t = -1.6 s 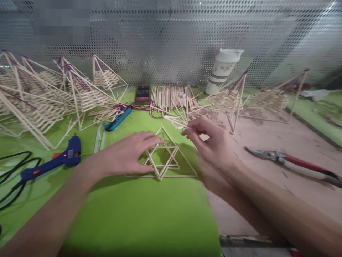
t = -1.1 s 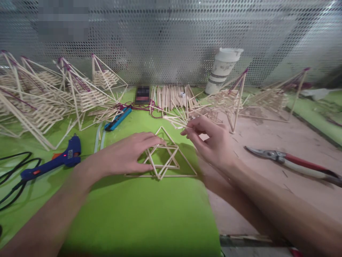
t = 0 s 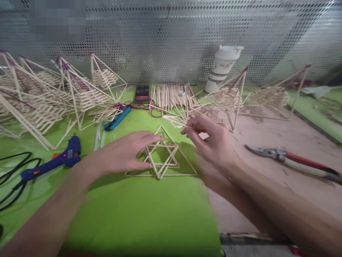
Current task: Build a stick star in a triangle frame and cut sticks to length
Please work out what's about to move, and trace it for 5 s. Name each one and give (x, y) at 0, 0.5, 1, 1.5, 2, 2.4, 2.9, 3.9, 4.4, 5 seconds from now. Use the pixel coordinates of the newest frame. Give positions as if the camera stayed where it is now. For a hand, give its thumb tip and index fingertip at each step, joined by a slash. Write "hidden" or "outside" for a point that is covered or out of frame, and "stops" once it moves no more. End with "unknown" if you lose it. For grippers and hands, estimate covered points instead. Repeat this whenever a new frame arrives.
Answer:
small wooden stick star: (177, 119) (177, 119) (177, 119) (176, 119) (176, 119) (176, 119) (169, 135) (163, 139) (158, 135) (165, 146)
left hand: (154, 164)/(164, 142) (153, 164)/(163, 142) (154, 164)/(163, 141) (153, 164)/(163, 142) (149, 163)/(161, 141) (138, 161)/(157, 139) (168, 157)/(166, 124) (160, 147)/(160, 127) (166, 148)/(162, 117) (174, 174)/(172, 127)
right hand: (187, 129)/(185, 133) (187, 130)/(184, 132) (187, 130)/(185, 132) (186, 130)/(184, 132) (186, 130)/(184, 133) (186, 130)/(184, 132) (178, 140)/(178, 145) (176, 144)/(176, 148) (178, 151)/(161, 141) (177, 136)/(180, 132)

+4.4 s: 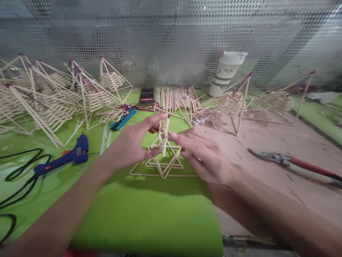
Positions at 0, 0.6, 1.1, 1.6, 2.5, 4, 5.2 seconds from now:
small wooden stick star: (164, 136) (171, 147) (169, 142) (165, 147) (165, 155) stops
left hand: (171, 148)/(168, 118) (179, 174)/(178, 129) (165, 155)/(164, 133) (159, 154)/(158, 139) (159, 165)/(156, 148) (163, 167)/(167, 145) (157, 163)/(166, 145)
right hand: (183, 151)/(168, 141) (182, 137)/(186, 133) (178, 139)/(178, 137) (177, 144)/(173, 141) (178, 152)/(173, 151) stops

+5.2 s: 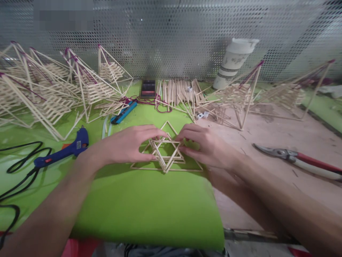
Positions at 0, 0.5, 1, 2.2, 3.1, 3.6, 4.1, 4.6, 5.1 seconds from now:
left hand: (159, 158)/(168, 139) (158, 157)/(167, 139) (160, 161)/(169, 139) (162, 158)/(168, 138) (161, 158)/(169, 138) (152, 155)/(162, 133) (154, 157)/(167, 135) (156, 155)/(164, 133) (149, 142)/(160, 139)
right hand: (179, 147)/(177, 146) (179, 147)/(176, 145) (180, 146)/(176, 145) (184, 144)/(179, 144) (184, 144)/(178, 144) (184, 143)/(178, 142) (184, 144)/(177, 141) (185, 142)/(179, 140) (188, 141)/(182, 141)

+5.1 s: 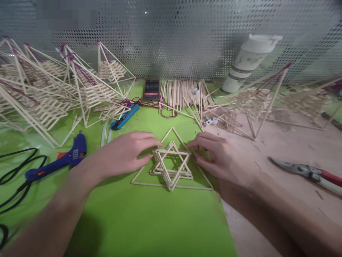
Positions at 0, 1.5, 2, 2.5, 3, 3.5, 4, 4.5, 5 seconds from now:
left hand: (153, 154)/(165, 150) (153, 129)/(150, 133) (156, 132)/(153, 132) (156, 133)/(152, 132) (156, 133)/(152, 133) (156, 134)/(151, 133) (156, 134)/(153, 134) (156, 134)/(153, 134) (160, 139)/(158, 138)
right hand: (196, 153)/(189, 152) (204, 118)/(202, 120) (203, 118)/(200, 119) (202, 118)/(198, 118) (202, 118)/(199, 118) (201, 116)/(200, 117) (202, 116)/(200, 115) (201, 118)/(201, 118) (201, 118)/(202, 117)

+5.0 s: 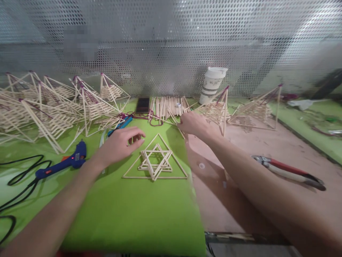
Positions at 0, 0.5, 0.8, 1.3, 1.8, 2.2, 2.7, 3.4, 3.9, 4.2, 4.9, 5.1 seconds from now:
small wooden stick star: (157, 158) (157, 158) (157, 158) (157, 158) (157, 158) (154, 159) (152, 159) (150, 158) (170, 143) (182, 131) (173, 137) (172, 139)
medium wooden stick star: (156, 161) (156, 161) (156, 161) (156, 161) (156, 161) (154, 163) (152, 163) (151, 162) (169, 146) (181, 134) (173, 140) (171, 142)
left hand: (145, 139)/(145, 140) (151, 150)/(152, 145) (152, 171)/(165, 153) (162, 166)/(173, 152) (137, 129)/(144, 127) (133, 127)/(139, 124) (133, 127)/(139, 125) (133, 127)/(139, 125) (121, 119)/(126, 120) (82, 100)/(93, 101) (120, 129)/(121, 125) (117, 129)/(123, 126)
right hand: (181, 125)/(183, 125) (182, 125)/(184, 126) (182, 125)/(184, 125) (181, 125)/(185, 127) (161, 140)/(165, 136) (159, 175)/(146, 149) (158, 171)/(144, 155) (159, 170)/(143, 154) (177, 150)/(169, 135) (190, 140)/(182, 126) (186, 144)/(175, 131) (184, 145)/(173, 131)

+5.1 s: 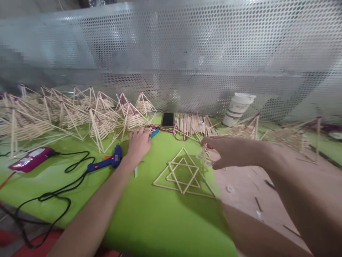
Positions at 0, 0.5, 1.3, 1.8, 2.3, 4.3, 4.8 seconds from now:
small wooden stick star: (207, 156) (201, 148) stops
medium wooden stick star: (206, 158) (202, 151) (202, 151) (202, 151) (202, 151) hidden hidden
larger wooden stick star: hidden (158, 128) (180, 142) (194, 142) (180, 141) (200, 168) (188, 165)
left hand: (148, 138)/(152, 136) (152, 123)/(151, 120) (161, 133)/(161, 132) (171, 137)/(172, 130) (178, 142)/(179, 130) (198, 166)/(192, 161) (178, 146)/(178, 150)
right hand: (214, 163)/(201, 148) (202, 155)/(194, 139) (190, 138)/(192, 141) (199, 134)/(198, 135) (190, 129)/(191, 131) (191, 166)/(190, 164) (199, 162)/(198, 163)

